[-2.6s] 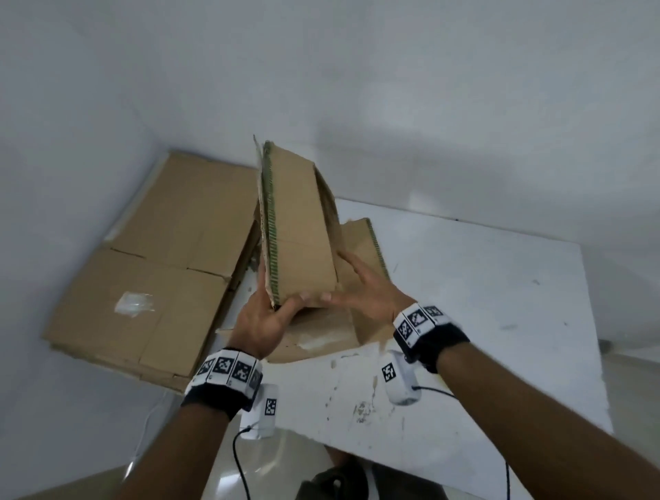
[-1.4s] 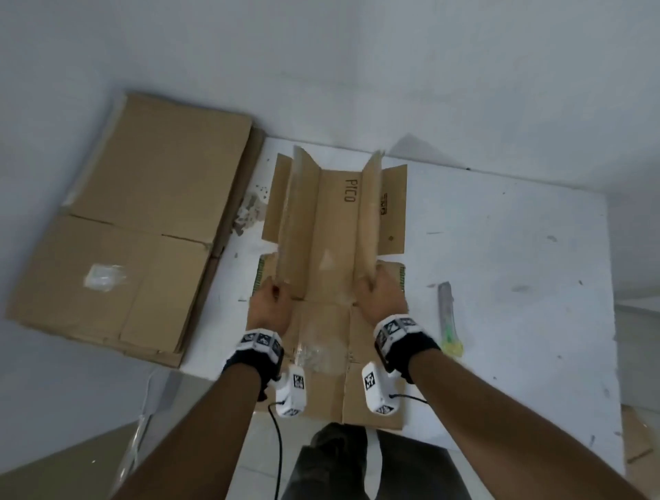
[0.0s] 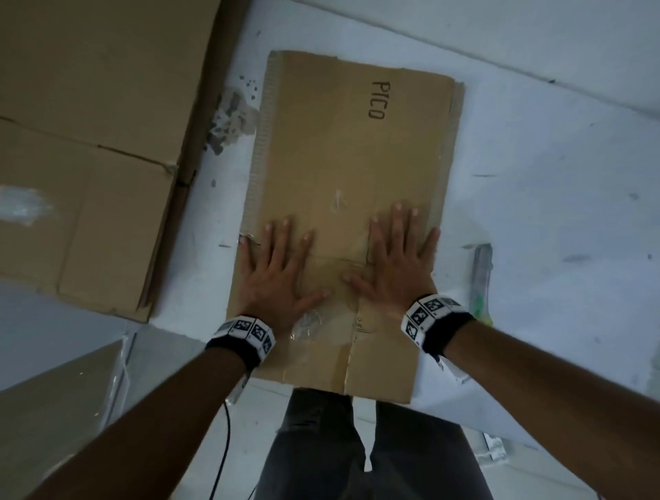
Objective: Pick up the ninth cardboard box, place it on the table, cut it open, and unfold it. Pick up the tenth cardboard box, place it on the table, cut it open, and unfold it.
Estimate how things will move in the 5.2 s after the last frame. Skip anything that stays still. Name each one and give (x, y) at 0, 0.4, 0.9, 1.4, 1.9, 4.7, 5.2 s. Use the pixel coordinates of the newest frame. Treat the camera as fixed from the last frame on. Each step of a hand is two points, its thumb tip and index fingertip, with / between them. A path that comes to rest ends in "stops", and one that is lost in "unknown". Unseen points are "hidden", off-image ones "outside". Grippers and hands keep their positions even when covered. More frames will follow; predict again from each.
brown cardboard box marked PICO: (343, 224) (346, 237) (369, 223) (28, 74) (51, 117) hidden hidden
taped cardboard box with yellow printed inside: hidden hidden hidden hidden hidden (590, 401) outside
left hand: (327, 291)/(306, 234) (288, 284)/(218, 269) (271, 323)/(263, 316) outside (36, 216)/outside (572, 407)/(554, 376) outside
right hand: (345, 274)/(378, 221) (365, 284)/(417, 245) (432, 249)/(446, 250) (192, 145)/(230, 117) (41, 76)/outside (583, 421)/(580, 425) outside

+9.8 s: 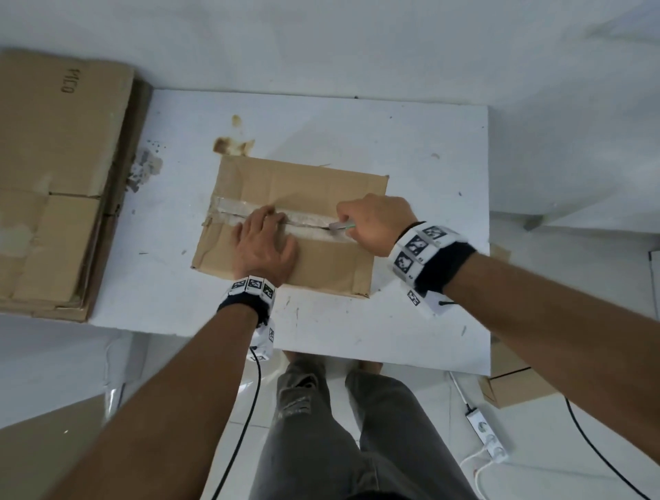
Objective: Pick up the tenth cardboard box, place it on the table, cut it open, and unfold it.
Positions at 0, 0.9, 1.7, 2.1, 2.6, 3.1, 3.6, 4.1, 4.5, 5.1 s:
taped cardboard box with yellow printed inside: (293, 225) (296, 223) (298, 222) (295, 224) (285, 196) (290, 208) stops
grey utility knife with yellow-green end: (345, 225) (390, 223) (389, 209) (395, 211) (400, 202) (413, 237) (411, 237) (393, 240) (379, 221) (370, 206)
left hand: (291, 239)/(282, 219) (342, 238)/(338, 232) (343, 235)/(330, 233) (337, 240)/(323, 237) (304, 183)/(288, 194) (330, 209)/(315, 219) (329, 210)/(315, 219) (329, 209)/(315, 218) (335, 219)/(318, 218) (341, 227)/(321, 221)
right hand: (347, 223)/(348, 221) (389, 222)/(390, 220) (390, 211)/(388, 206) (398, 205)/(403, 200) (397, 215)/(406, 209) (411, 244)/(408, 228) (407, 246)/(406, 232) (389, 247)/(387, 234) (380, 235)/(382, 219) (371, 199)/(374, 205)

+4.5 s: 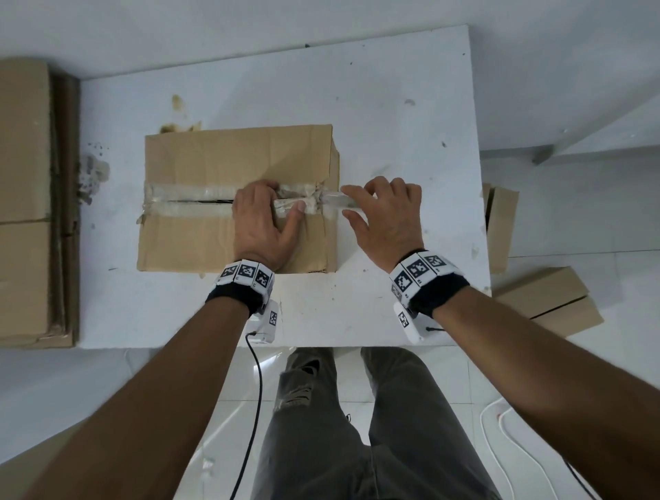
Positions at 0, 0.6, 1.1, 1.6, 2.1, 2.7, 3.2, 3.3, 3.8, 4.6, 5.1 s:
taped cardboard box with yellow printed inside: (238, 201) (237, 203) (238, 203) (243, 212) (251, 212) (251, 214) (247, 216) (250, 218) (262, 221) (228, 251) (230, 249)
grey utility knife with yellow-green end: (342, 200) (325, 186) (342, 195) (369, 172) (385, 224) (360, 239) (345, 165) (303, 141) (335, 219) (279, 218) (360, 102)
left hand: (296, 204)/(278, 205) (303, 213)/(281, 208) (293, 209)/(274, 198) (295, 221)/(281, 198) (308, 216)/(291, 183) (305, 215)/(293, 182) (269, 223)/(262, 195) (243, 237)/(204, 224) (272, 230)/(198, 193) (228, 242)/(220, 219) (219, 242)/(215, 217)
right hand: (351, 213)/(349, 195) (328, 175)/(335, 181) (350, 174)/(366, 180) (377, 181)/(370, 174) (385, 214)/(387, 238) (360, 233)/(371, 251) (354, 184)/(350, 185) (326, 151)/(328, 158) (341, 226)/(339, 233) (298, 215)/(303, 213) (372, 105)/(382, 105)

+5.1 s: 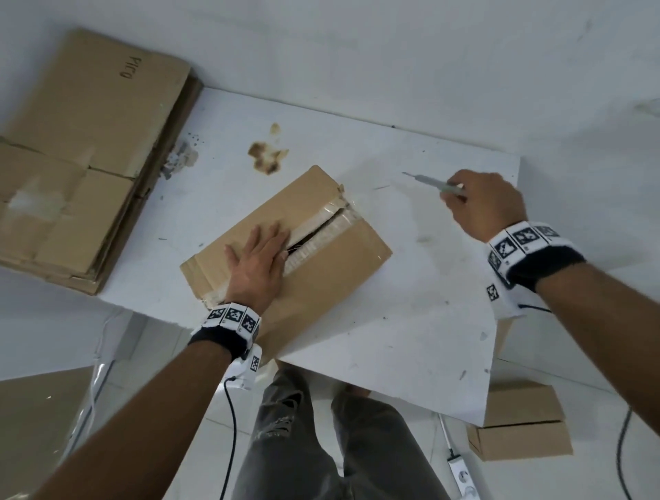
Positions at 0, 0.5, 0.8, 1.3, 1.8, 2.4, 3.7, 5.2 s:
taped cardboard box with yellow printed inside: (287, 258) (243, 263) (248, 261) (250, 263) (253, 265) (254, 260) (275, 199) (158, 152)
grey utility knife with yellow-green end: (441, 186) (349, 257) (354, 267) (356, 280) (381, 273) (380, 286) (386, 287) (386, 287)
left hand: (282, 249)/(284, 228) (278, 264)/(276, 226) (282, 252)/(274, 228) (288, 254)/(280, 228) (320, 287)/(312, 267) (313, 289)/(301, 259) (285, 218)/(261, 213) (159, 209)/(130, 151)
right hand: (446, 190)/(452, 193) (347, 268)/(342, 274) (359, 275)/(357, 287) (363, 284)/(373, 297) (389, 277)/(399, 293) (376, 292)/(379, 282) (300, 245)/(349, 230) (175, 200)/(209, 162)

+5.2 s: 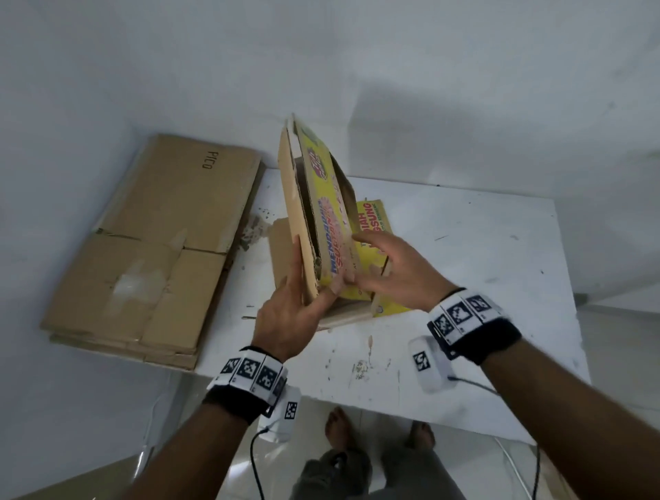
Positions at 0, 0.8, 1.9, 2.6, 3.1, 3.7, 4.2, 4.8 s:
taped cardboard box with yellow printed inside: (325, 232) (337, 217) (353, 276) (346, 275) (342, 278) (346, 272) (359, 267) (204, 227)
left hand: (342, 279)/(298, 233) (332, 220)/(338, 222) (319, 292)/(296, 276) (319, 308)/(304, 283) (374, 350)/(316, 330) (341, 301)/(296, 281) (311, 277)/(293, 284) (107, 236)/(82, 232)
right hand: (345, 270)/(351, 234) (333, 263)/(375, 221) (392, 264)/(405, 270) (379, 260)/(386, 244) (365, 245)/(375, 216) (318, 254)/(319, 213) (393, 265)/(421, 263) (266, 223)/(267, 213)

